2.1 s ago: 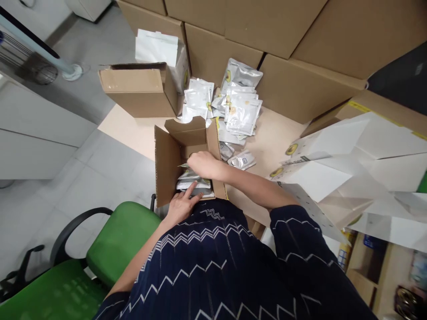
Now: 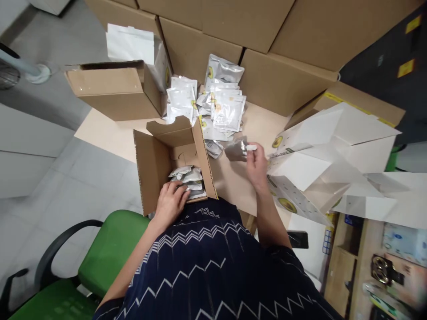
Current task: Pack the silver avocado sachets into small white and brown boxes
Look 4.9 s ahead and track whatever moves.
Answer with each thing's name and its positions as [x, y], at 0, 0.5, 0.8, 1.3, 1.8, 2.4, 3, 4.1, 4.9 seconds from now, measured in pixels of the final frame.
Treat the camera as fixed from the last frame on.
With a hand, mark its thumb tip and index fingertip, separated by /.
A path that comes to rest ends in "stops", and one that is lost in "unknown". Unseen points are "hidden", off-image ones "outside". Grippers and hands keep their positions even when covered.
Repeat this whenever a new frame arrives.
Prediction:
silver spouted pouch: [238, 150] [165, 160] [169, 168] [171, 161] [171, 161] [171, 161] [171, 161] hidden hidden
silver sachet with orange marks: [228, 112] [228, 112] [228, 112] [228, 112] [228, 112] [241, 112] [169, 152] [173, 156] [182, 160]
left hand: [188, 192]/[188, 188] [188, 186]/[188, 188] [186, 184]/[186, 182] [186, 178]/[184, 165] [186, 181]/[186, 172] [187, 178]/[186, 167] unknown
right hand: [249, 151]/[247, 143] [175, 156]/[169, 159] [176, 165]/[172, 168] [174, 146]/[168, 144] [231, 123]/[241, 114] [235, 133]/[235, 133] [185, 149]/[184, 146] [188, 156]/[187, 155] [192, 124]/[190, 124]

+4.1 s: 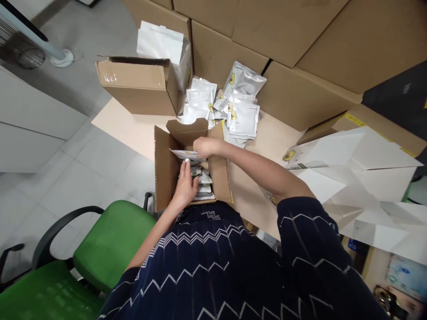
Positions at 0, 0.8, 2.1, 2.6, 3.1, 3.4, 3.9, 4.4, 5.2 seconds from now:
silver sachet with orange marks: [187, 156] [197, 161] stops
silver avocado sachet: [243, 118] [243, 118] hidden [245, 109] [187, 141] [185, 154] [193, 152] stops
silver avocado sachet: hidden hidden hidden hidden hidden hidden [226, 137] [229, 137] [250, 125]
left hand: [197, 177]/[189, 160] [196, 175]/[190, 157] [195, 176]/[188, 159] [196, 176]/[189, 158] [196, 177]/[189, 159] [196, 177]/[188, 158] [196, 175]/[190, 155] [196, 176]/[191, 158] [198, 172]/[191, 150]
right hand: [201, 157]/[200, 156] [212, 127]/[209, 127] unknown

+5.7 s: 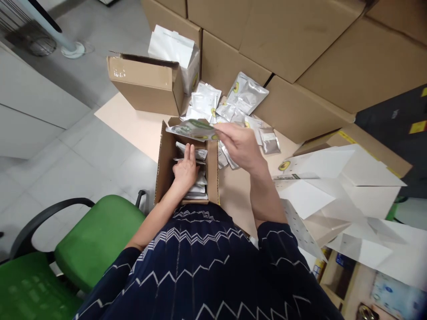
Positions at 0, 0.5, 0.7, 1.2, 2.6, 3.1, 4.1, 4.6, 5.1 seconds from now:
silver avocado sachet: [193, 131] [184, 150] [186, 153] [191, 146] [191, 146] [191, 146] hidden hidden hidden
silver avocado sachet: [254, 125] [254, 125] [254, 125] [254, 125] [255, 128] [204, 128] [190, 149] stops
left hand: [198, 167]/[192, 145] [195, 173]/[188, 155] [195, 172]/[186, 153] [193, 170]/[189, 151] [189, 167]/[190, 150] [196, 154]/[196, 141] [198, 163]/[198, 153] [199, 168]/[201, 158] [199, 169]/[201, 159]
right hand: [218, 132]/[210, 134] [192, 151]/[192, 155] [195, 158]/[195, 159] [247, 136]/[245, 136] [265, 132]/[262, 128] [236, 121]/[225, 114] [241, 117]/[236, 122] [235, 154]/[235, 153] [244, 150]/[241, 150]

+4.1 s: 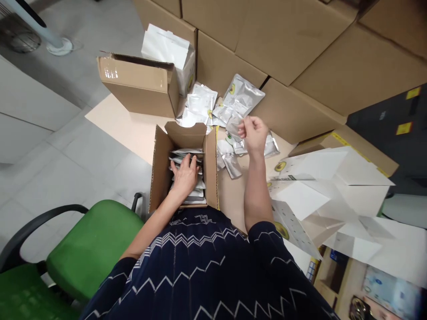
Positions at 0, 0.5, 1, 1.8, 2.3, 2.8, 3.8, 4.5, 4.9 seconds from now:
silver avocado sachet: [237, 143] [237, 143] [242, 143] [243, 138] [259, 140] [211, 164] [181, 147] [185, 151] [185, 151]
left hand: [196, 168]/[195, 157] [196, 172]/[199, 162] [196, 173]/[199, 163] [198, 174]/[199, 163] [202, 170]/[200, 156] [191, 174]/[190, 169] [189, 198]/[186, 202] [195, 192]/[194, 187] [199, 191]/[195, 193]
right hand: [238, 122]/[233, 126] [232, 157]/[232, 155] [241, 153]/[238, 152] [252, 151]/[248, 149] [287, 150]/[283, 151] [231, 174]/[229, 167] [191, 144]/[188, 145] [234, 140]/[232, 136] [228, 169]/[230, 156]

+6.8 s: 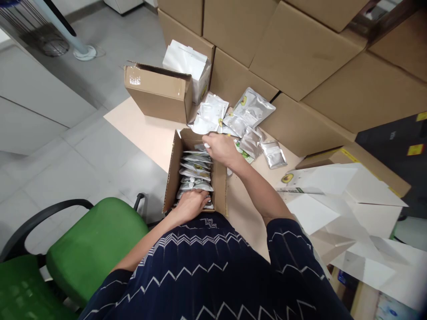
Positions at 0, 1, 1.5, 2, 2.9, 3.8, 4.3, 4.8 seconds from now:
brown cardboard box with yellow tape: [195, 172] [195, 172] [198, 175] [186, 170] [169, 175] [177, 175] [169, 168] [167, 171]
left hand: [209, 198]/[207, 198] [210, 200]/[211, 199] [220, 212]/[217, 194] [184, 209]/[194, 189] [133, 173]/[139, 166] [148, 176]/[143, 168] [145, 181]/[125, 175] [146, 184]/[122, 174]
right hand: [208, 145]/[204, 143] [205, 149]/[202, 151] [204, 151]/[200, 148] [221, 147]/[220, 138] [205, 158]/[195, 155] [219, 169]/[210, 162] [204, 152]/[205, 138] [200, 151]/[200, 136]

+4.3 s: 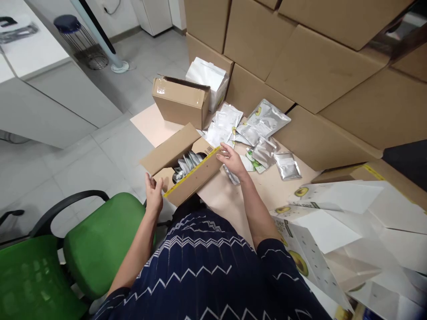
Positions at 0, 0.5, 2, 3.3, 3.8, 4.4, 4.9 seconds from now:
brown cardboard box with yellow tape: [185, 166] [183, 169] [158, 136] [184, 122] stops
white avocado-print box: [317, 258] [317, 258] [317, 258] [360, 235] [311, 228] [231, 178] [210, 177]
right hand: [217, 155]/[219, 143] [213, 155]/[215, 141] [166, 159]/[177, 136] [300, 229]/[300, 227] [280, 243]/[265, 226] [225, 212]/[214, 210] [217, 207]/[209, 205]

